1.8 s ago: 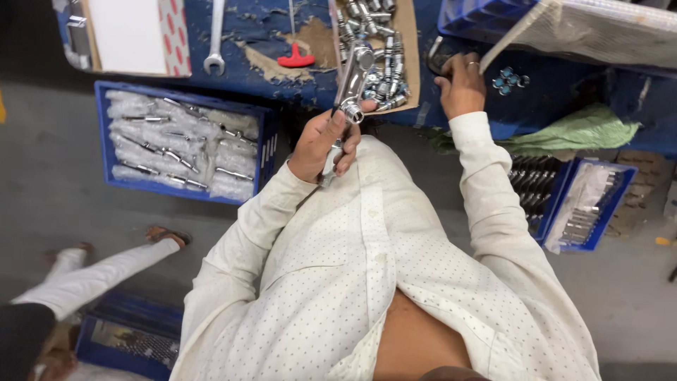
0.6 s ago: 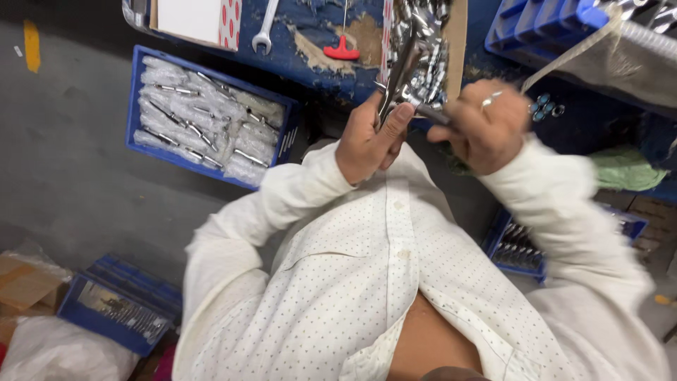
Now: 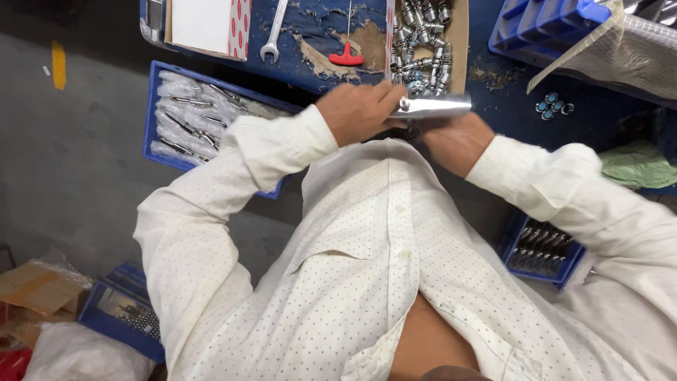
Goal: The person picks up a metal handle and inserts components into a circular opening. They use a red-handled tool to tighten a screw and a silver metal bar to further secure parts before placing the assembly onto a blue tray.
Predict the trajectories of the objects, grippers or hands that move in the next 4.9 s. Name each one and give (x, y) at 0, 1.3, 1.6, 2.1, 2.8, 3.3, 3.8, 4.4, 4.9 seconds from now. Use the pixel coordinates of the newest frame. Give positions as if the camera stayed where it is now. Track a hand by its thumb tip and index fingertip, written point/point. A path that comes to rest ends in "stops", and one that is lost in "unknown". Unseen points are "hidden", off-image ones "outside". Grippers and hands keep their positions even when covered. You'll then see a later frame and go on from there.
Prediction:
chrome faucet body: (416, 107) (357, 81) (376, 92) (377, 93) (370, 103) (372, 107) (381, 114) stops
chrome valve cartridge with blue seal: hidden (372, 86) (391, 100) (408, 107) (451, 115) (443, 118) (438, 121) (437, 124) (430, 140)
left hand: (403, 122)/(394, 88) (352, 80)/(369, 97) (366, 92)/(384, 106) (366, 93)/(381, 100) (349, 88)/(383, 124) (349, 93)/(391, 123) (356, 113)/(398, 136) (357, 116)/(399, 139) (363, 120)/(399, 127)
right hand: (417, 126)/(416, 113) (484, 93)/(491, 82) (412, 104)/(420, 86) (425, 111)/(423, 112) (474, 119)/(449, 130) (466, 122)/(442, 131) (460, 129)/(439, 135) (458, 133)/(438, 139) (445, 145)/(433, 144)

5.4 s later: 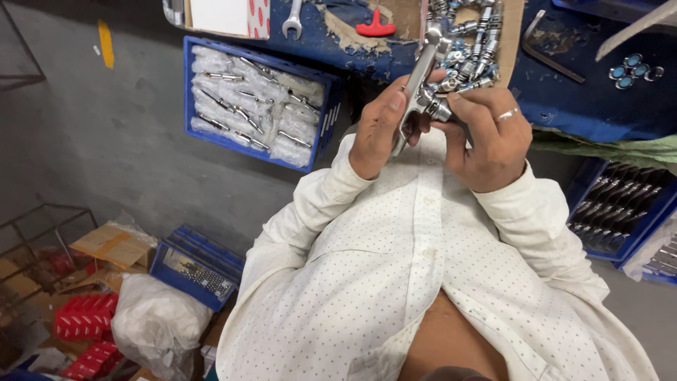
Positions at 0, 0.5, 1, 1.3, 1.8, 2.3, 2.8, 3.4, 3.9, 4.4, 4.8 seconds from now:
chrome faucet body: (416, 90) (428, 95) (433, 103) (443, 111) (460, 92) (504, 78) (418, 62) (428, 54) (462, 74) (446, 12) (448, 83)
large L-shaped hex key: (544, 60) (544, 60) (544, 60) (544, 60) (544, 60) (544, 60) (516, 14) (548, 50) (619, 28) (442, 121) (474, 146)
chrome valve cartridge with blue seal: (437, 109) (442, 104) (449, 118) (469, 107) (477, 98) (451, 83) (429, 70) (439, 65) hidden hidden hidden
left hand: (398, 95)/(437, 74) (414, 113)/(436, 82) (417, 132)/(430, 88) (428, 138)/(441, 90) (450, 104)/(478, 64) (473, 105)/(486, 59) (420, 68)/(457, 59) (426, 57)/(441, 86) (477, 81)/(456, 113) (456, 57)/(428, 21) (426, 77)/(423, 36)
right hand: (438, 115)/(454, 101) (441, 107)/(453, 88) (449, 114)/(451, 110) (455, 111)/(458, 138) (474, 104)/(494, 91) (515, 80)/(510, 118) (511, 31)/(527, 26) (549, 55)/(547, 62) (501, 97)/(530, 92) (489, 38)/(458, 61) (445, 68)/(432, 96)

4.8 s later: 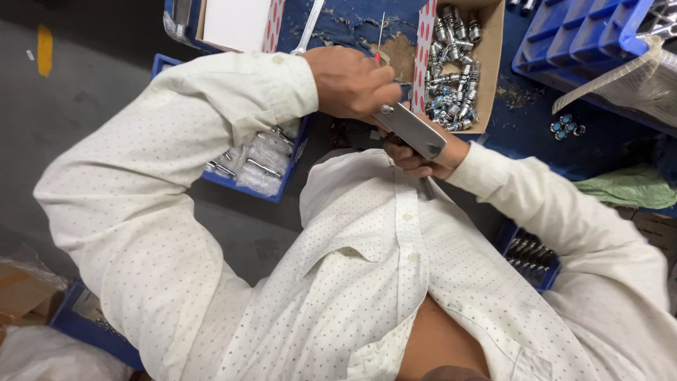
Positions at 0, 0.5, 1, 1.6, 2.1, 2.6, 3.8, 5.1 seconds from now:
chrome faucet body: (402, 125) (442, 105) (415, 59) (419, 140) (460, 115) (442, 105) (360, 114) (376, 121)
large L-shaped hex key: (423, 182) (466, 161) (459, 98) (440, 169) (529, 169) (498, 142) (532, 156) (412, 172)
chrome valve cartridge with blue seal: hidden hidden (428, 74) (447, 109) (463, 138) (446, 118) (365, 109) (380, 132)
left hand: (383, 118)/(382, 84) (447, 127)/(417, 135) (439, 95)/(422, 72) (391, 135)/(391, 115) (448, 154)/(434, 163) (441, 130)/(438, 138) (375, 141)/(377, 130) (384, 164)/(380, 157)
right hand: (399, 113)/(388, 136) (483, 142)/(515, 141) (475, 120)/(448, 143) (432, 178)/(438, 162) (548, 95)/(616, 134) (514, 75)/(535, 114) (460, 135)/(452, 134) (417, 184)/(428, 196)

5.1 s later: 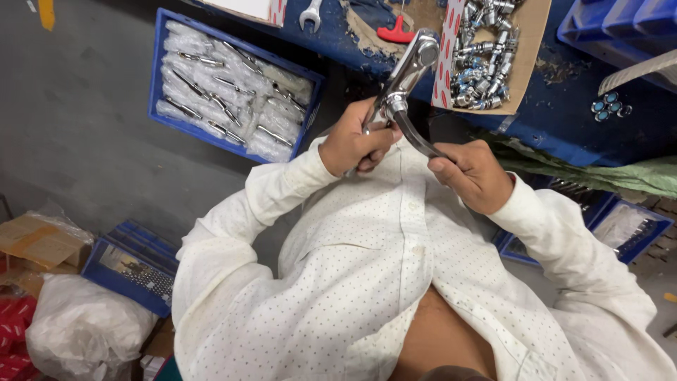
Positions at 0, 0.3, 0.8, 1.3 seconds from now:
chrome faucet body: (394, 91) (400, 103) (441, 115) (458, 111)
large L-shaped hex key: (429, 151) (429, 171) (441, 188) (450, 171)
chrome valve cartridge with blue seal: (397, 104) (400, 119) (432, 140) hidden
left hand: (399, 141)/(395, 133) (397, 151)/(393, 145) (425, 160)/(434, 148) (456, 137)/(467, 128)
right hand: (433, 165)/(444, 178) (433, 186)/(443, 197) (424, 219)/(422, 224) (434, 188)/(434, 207)

